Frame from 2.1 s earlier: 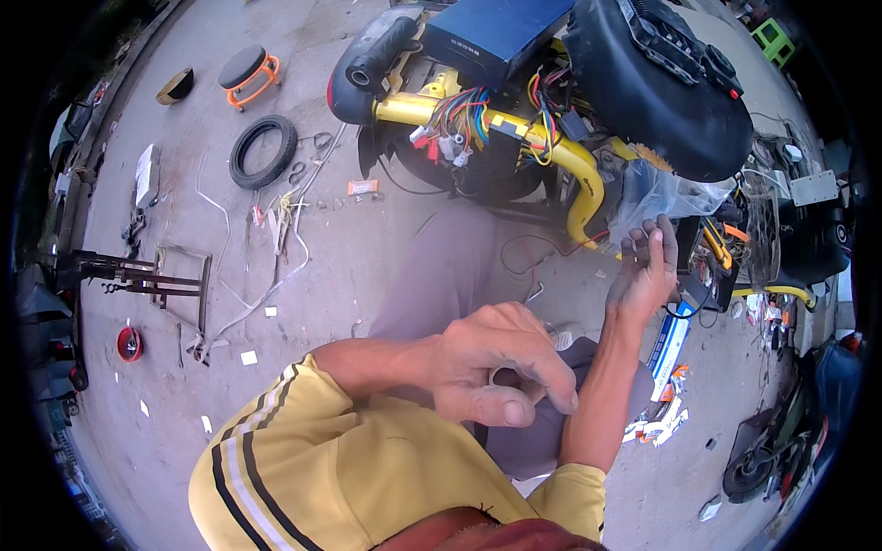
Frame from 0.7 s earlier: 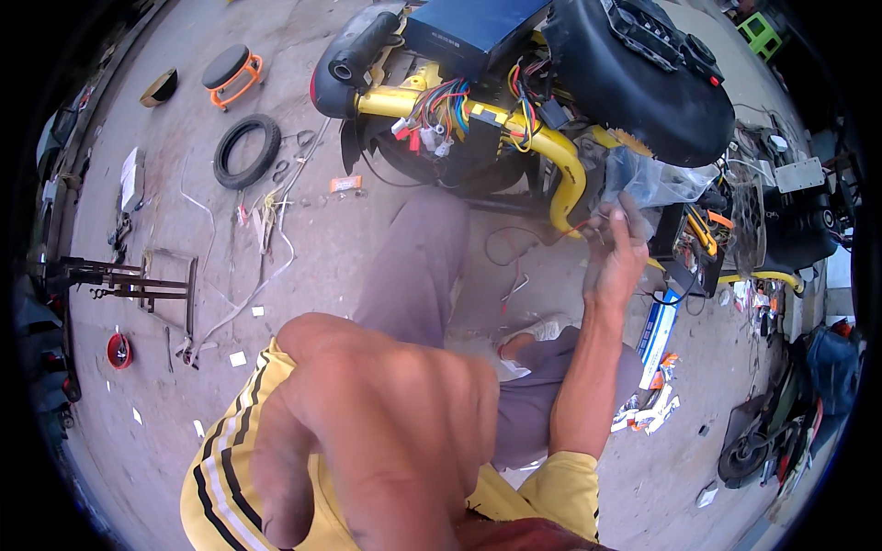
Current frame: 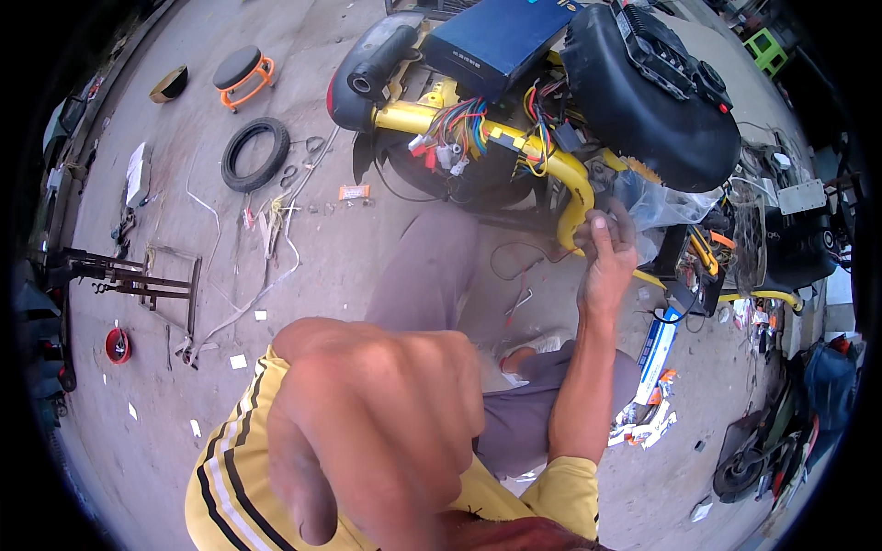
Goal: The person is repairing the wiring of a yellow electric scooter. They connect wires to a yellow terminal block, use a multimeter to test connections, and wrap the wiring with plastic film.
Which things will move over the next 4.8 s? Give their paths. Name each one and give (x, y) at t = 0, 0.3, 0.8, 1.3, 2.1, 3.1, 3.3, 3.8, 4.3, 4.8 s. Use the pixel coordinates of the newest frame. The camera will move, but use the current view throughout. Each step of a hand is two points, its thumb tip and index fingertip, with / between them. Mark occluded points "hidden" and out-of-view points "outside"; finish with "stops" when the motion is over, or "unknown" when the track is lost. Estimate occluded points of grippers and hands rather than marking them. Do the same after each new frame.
small black wired module: (566, 138) (566, 138) hidden hidden hidden (581, 157) (581, 158) (580, 165) (578, 167) (577, 174)
red, yellow and green wire bunch: (536, 128) (536, 128) (536, 128) (539, 132) (538, 117) (512, 159) (516, 162) (520, 170) (520, 172) (513, 177)
left hand: outside/(377, 521) (501, 144)/(499, 119) (516, 176)/(511, 144) (512, 144)/(496, 138) (529, 167)/(523, 161) (534, 124)/(542, 120) (536, 129)/(541, 124) (548, 140)/(553, 135) stops
right hand: (598, 217)/(608, 202) (574, 195)/(587, 171) (556, 146)/(572, 124) (569, 152)/(574, 142) (549, 162)/(567, 140) (567, 166)/(567, 139) (564, 165)/(569, 141) (549, 175)/(561, 147) (549, 179)/(566, 150) (549, 180)/(570, 152)

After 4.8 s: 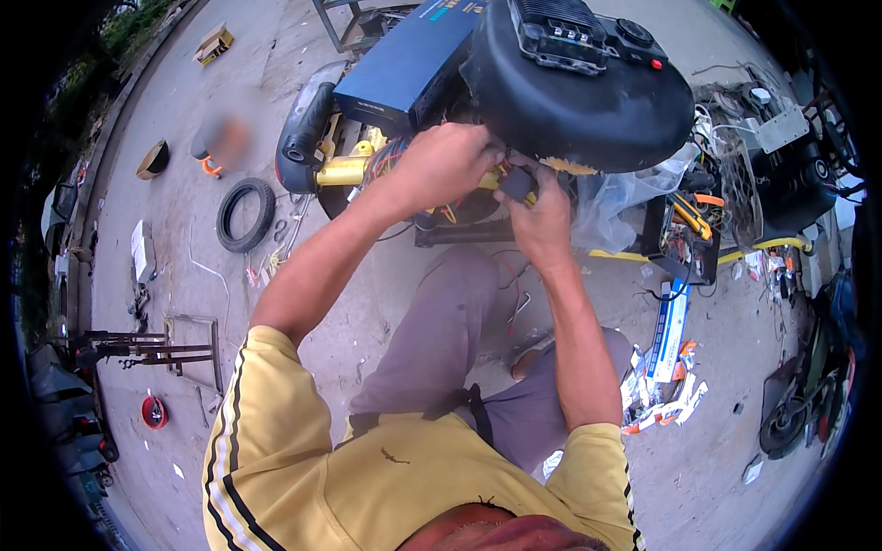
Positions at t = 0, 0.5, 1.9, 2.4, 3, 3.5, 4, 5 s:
left hand: (489, 156)/(490, 150) (478, 163)/(486, 155) (494, 175)/(493, 153) (494, 158)/(503, 142) (494, 151)/(508, 136) (491, 150)/(504, 136) (487, 148)/(495, 135) (476, 155)/(480, 143)
right hand: (498, 194)/(513, 161) (502, 198)/(518, 163) (505, 180)/(508, 156) (522, 168)/(512, 160) (539, 160)/(516, 157) (536, 162)/(515, 160) (522, 179)/(525, 163) (483, 183)/(514, 151)

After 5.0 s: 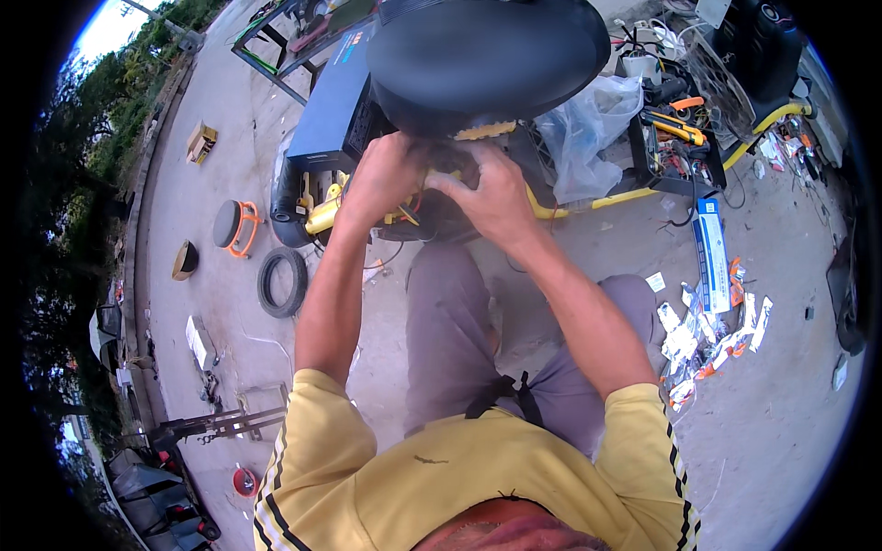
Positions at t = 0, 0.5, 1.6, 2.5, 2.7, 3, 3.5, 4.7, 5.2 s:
orange-handled wire stripper: (682, 106) (682, 106) (682, 106) (682, 106) (673, 109) (681, 85) (529, 236) (435, 194) (438, 187)
red, yellow and green wire bunch: (411, 208) (415, 197) (402, 193) (411, 215) (415, 214) (415, 211) (431, 211) stops
left hand: (427, 159)/(429, 147) (427, 153)/(420, 143) (411, 159)/(406, 152) (412, 176)/(410, 164) (422, 172)/(419, 158) (424, 169)/(424, 152) (439, 158)/(435, 153) (440, 154)/(442, 145) (439, 156)/(442, 147)
right hand: (436, 181)/(455, 142) (569, 184)/(574, 175) (589, 273)/(597, 260) (685, 116)/(683, 107) (691, 117)/(691, 113) (701, 102)/(709, 103) (586, 246)/(566, 235) (463, 174)/(464, 193) (458, 169)/(461, 189)

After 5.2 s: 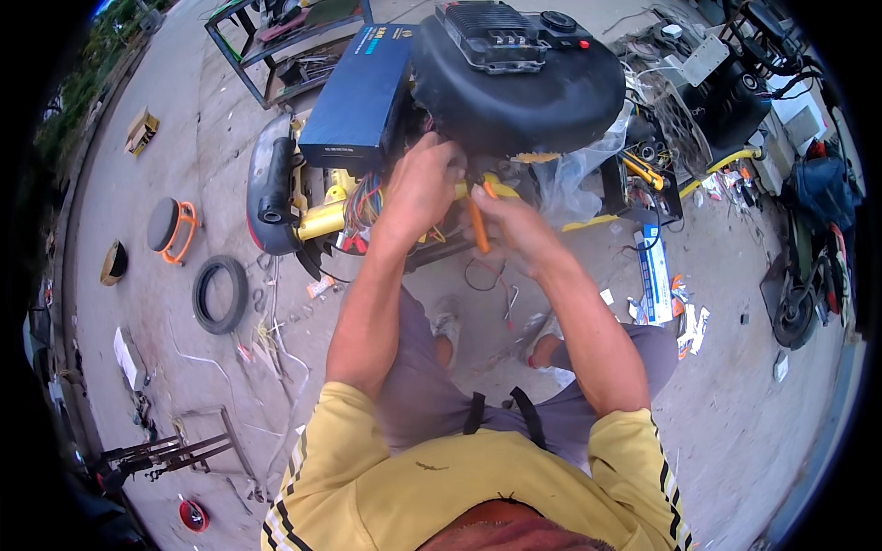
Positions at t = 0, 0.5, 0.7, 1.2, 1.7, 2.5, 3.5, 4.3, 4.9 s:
orange-handled wire stripper: (478, 201) (481, 202) (481, 203) (499, 197) (483, 198) (478, 194) (482, 195) (528, 185) (606, 198)
left hand: (453, 170)/(455, 161) (450, 171)/(452, 164) (448, 171)/(451, 164) (443, 162)/(446, 153) (437, 154)/(438, 153) (436, 156)/(437, 153) (441, 155)/(440, 152) (443, 161)/(440, 157) (443, 154)/(444, 142)
right hand: (476, 185)/(463, 205) (476, 182)/(466, 208) (473, 186)/(465, 210) (479, 200)/(480, 211) (467, 215)/(497, 191) (463, 212)/(488, 187) (491, 208)/(496, 187) (515, 206)/(529, 190) (590, 212)/(613, 187)

